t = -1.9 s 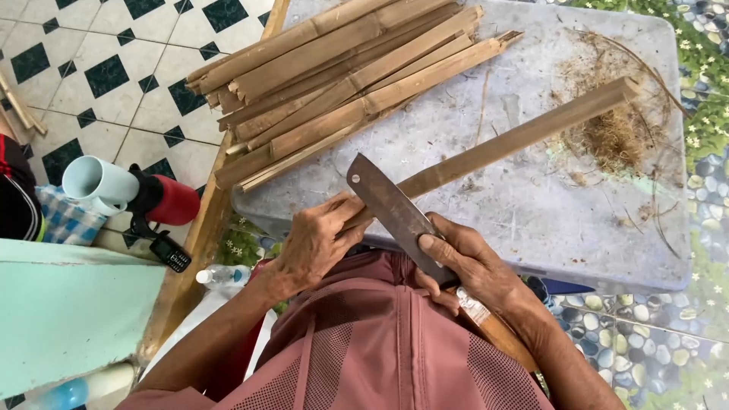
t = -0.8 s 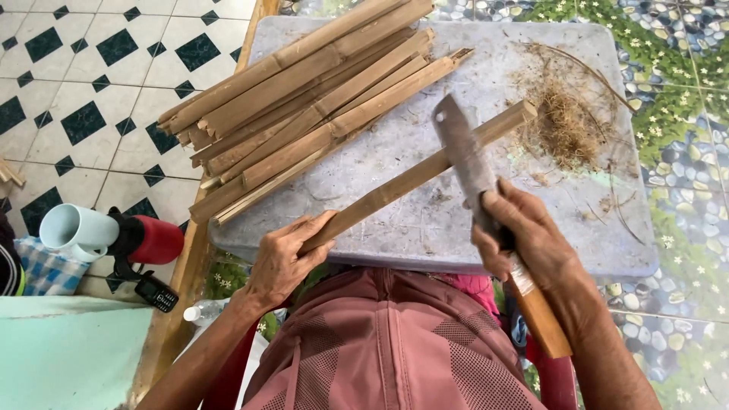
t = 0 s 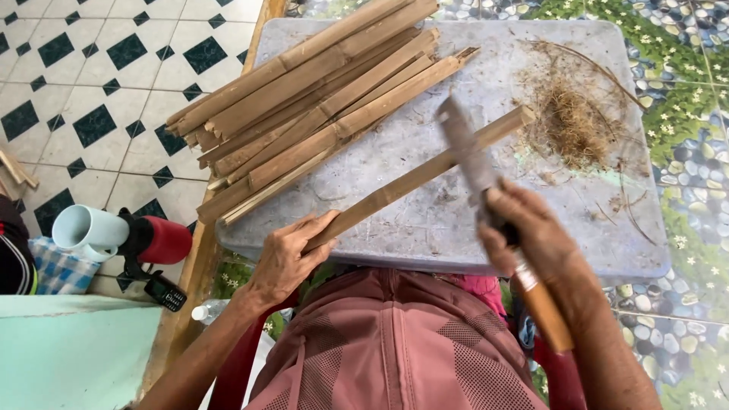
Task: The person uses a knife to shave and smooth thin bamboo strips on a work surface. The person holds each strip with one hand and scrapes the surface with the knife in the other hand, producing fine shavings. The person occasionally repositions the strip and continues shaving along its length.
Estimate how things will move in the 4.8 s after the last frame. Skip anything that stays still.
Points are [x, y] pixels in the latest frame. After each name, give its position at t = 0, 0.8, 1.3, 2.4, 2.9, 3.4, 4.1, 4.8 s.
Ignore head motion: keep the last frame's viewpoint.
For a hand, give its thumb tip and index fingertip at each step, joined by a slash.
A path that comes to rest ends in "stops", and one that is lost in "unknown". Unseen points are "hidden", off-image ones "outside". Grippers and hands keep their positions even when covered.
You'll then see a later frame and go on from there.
cleaver knife with wooden handle: [501, 223] [440, 267] [459, 264] [447, 287] [477, 242] [520, 218] [448, 262] [528, 228]
thin bamboo strip: [412, 179] [422, 179] [434, 185] [248, 148] [331, 230] [454, 181] [435, 182] [423, 196]
left hand: [333, 243]/[333, 208] [341, 231]/[337, 221] [339, 234]/[343, 222] [360, 185]/[349, 168] [355, 206]/[381, 178] [372, 250]/[374, 251] [366, 226]/[354, 234] [354, 238]/[343, 225]
right hand: [491, 196]/[479, 211] [416, 245]/[400, 207] [483, 213]/[472, 198] [428, 259]/[403, 230] [476, 217]/[464, 190] [521, 188]/[536, 144] [420, 239]/[411, 223] [522, 201]/[511, 202]

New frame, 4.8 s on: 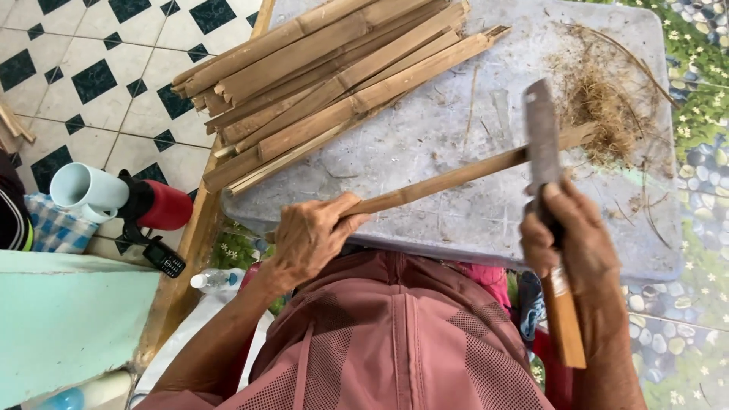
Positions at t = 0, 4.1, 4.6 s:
thin bamboo strip: [444, 181] [437, 160] [442, 167]
left hand: [369, 219]/[357, 205] [380, 220]/[385, 190] [380, 227]/[388, 184]

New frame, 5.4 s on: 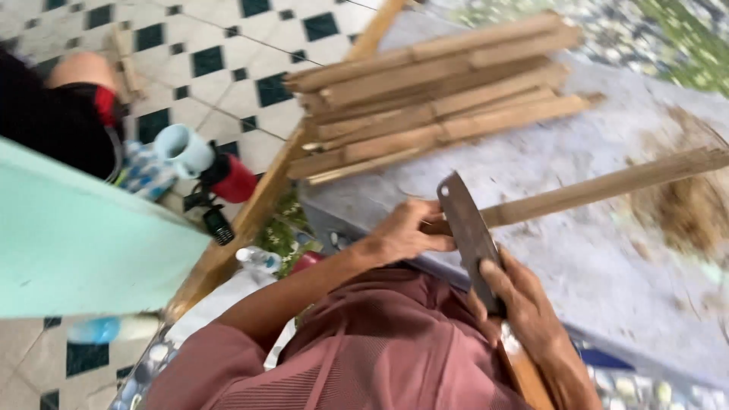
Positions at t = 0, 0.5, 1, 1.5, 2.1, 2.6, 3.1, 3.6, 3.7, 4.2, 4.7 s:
cleaver knife with wooden handle: [492, 296] [506, 293] [489, 290] [502, 290] [529, 284] [526, 287] [591, 274] [619, 283] [535, 286] [642, 280] [539, 280]
thin bamboo strip: [569, 196] [564, 197] [558, 195] [560, 207] [541, 204] [554, 206] [530, 212] [509, 190] [532, 195] [498, 214] [536, 196]
left hand: [458, 250]/[470, 219] [452, 246]/[467, 217] [451, 244]/[462, 214] [459, 243]/[476, 214] [441, 245]/[455, 216] [442, 248]/[455, 214] [424, 250]/[439, 213] [412, 235]/[425, 212] [427, 236]/[441, 214] [405, 236]/[420, 216] [443, 222]/[457, 221]
right hand: [491, 264]/[481, 268] [496, 256]/[489, 265] [504, 252]/[495, 238] [488, 260]/[472, 272] [518, 251]/[499, 245] [540, 248]/[526, 245] [591, 245]/[569, 236] [611, 253]/[597, 265] [578, 255]/[565, 265] [648, 241]/[626, 234] [540, 245]/[543, 207]

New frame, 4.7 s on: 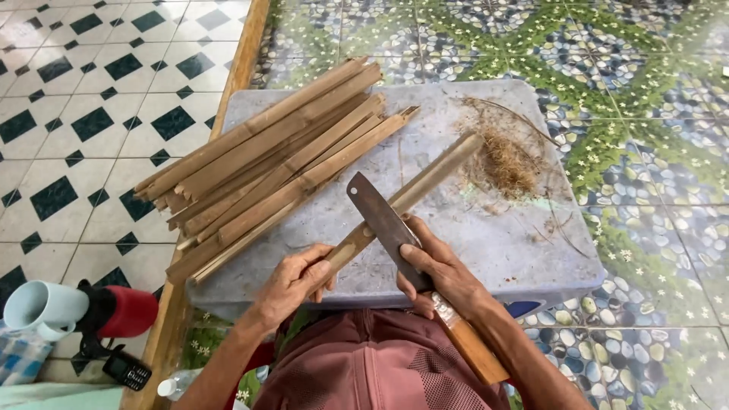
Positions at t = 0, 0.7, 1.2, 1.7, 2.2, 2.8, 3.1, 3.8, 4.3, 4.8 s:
cleaver knife with wooden handle: [421, 277] [395, 296] [411, 277] [431, 262] [431, 265] [469, 251] [398, 290] [406, 286] [444, 261] [490, 243]
thin bamboo strip: [393, 210] [378, 221] [369, 222] [364, 228] [367, 234] [354, 227] [372, 226] [364, 237] [355, 232] [357, 241]
left hand: [329, 263]/[344, 256] [336, 261]/[331, 251] [330, 263]/[324, 248] [327, 263]/[322, 250] [322, 268]/[316, 256] [314, 276]/[310, 261] [347, 268]/[342, 243] [330, 272]/[328, 246] [329, 265]/[328, 245] [314, 278]/[316, 258]
right hand: [406, 249]/[401, 216] [375, 274]/[359, 239] [386, 260]/[383, 227] [409, 246]/[405, 230] [417, 249]/[400, 237] [452, 229]/[455, 246] [379, 266]/[370, 278] [392, 264]/[377, 263] [429, 231]/[420, 233] [479, 210]/[466, 215]

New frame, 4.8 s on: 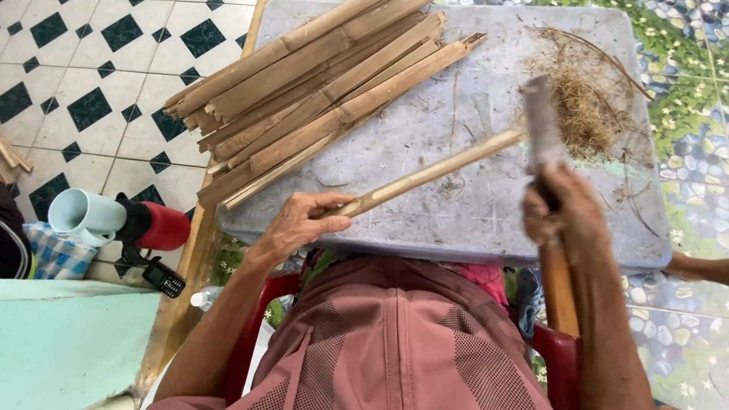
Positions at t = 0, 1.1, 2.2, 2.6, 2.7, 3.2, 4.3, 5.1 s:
cleaver knife with wooden handle: [551, 207] [456, 243] [469, 231] [467, 228] [501, 211] [504, 217] [446, 246] [435, 246]
thin bamboo strip: [399, 187] [395, 179] [386, 166] [393, 172] [386, 174] [390, 174] [434, 158] [441, 157]
left hand: [349, 221]/[352, 200] [366, 204]/[364, 189] [336, 195]/[345, 172] [343, 202]/[350, 177] [340, 201]/[348, 177] [340, 206]/[344, 177] [350, 208]/[350, 199] [355, 206]/[359, 194]
right hand: [547, 168]/[528, 172] [438, 214]/[429, 214] [455, 200]/[441, 210] [459, 200]/[451, 206] [484, 185]/[469, 191] [498, 185]/[484, 194] [428, 217]/[424, 179] [424, 219]/[410, 212]

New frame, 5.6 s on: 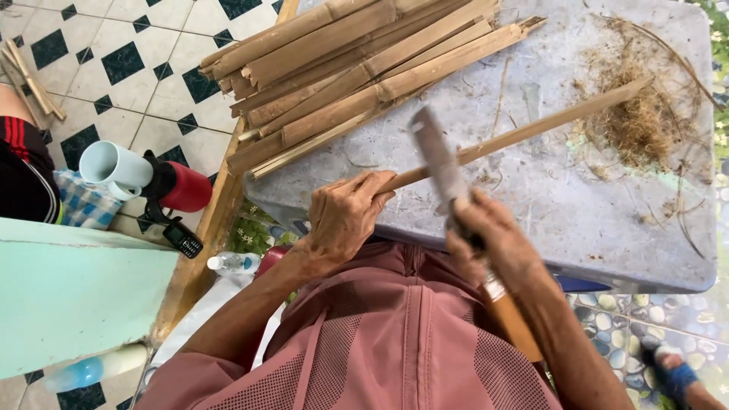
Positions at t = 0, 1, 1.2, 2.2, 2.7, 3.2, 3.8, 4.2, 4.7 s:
cleaver knife with wooden handle: [473, 235] [488, 233] [461, 243] [611, 207] [543, 212] [487, 240] [499, 240] [510, 235] [477, 254]
thin bamboo strip: [484, 148] [476, 155] [476, 156] [417, 160] [489, 122] [455, 153] [463, 162] [461, 164] [454, 176]
left hand: [391, 189]/[395, 176] [391, 187]/[393, 177] [390, 189]/[394, 178] [323, 206]/[319, 189] [396, 190]/[400, 180] [397, 191]/[401, 180] stops
right hand: [462, 205]/[443, 195] [466, 198]/[451, 193] [455, 207]/[454, 196] [620, 163]/[600, 160] [550, 176]/[533, 162] [477, 209]/[481, 160] [488, 208]/[483, 162] [509, 204]/[515, 161] [465, 218]/[449, 196]

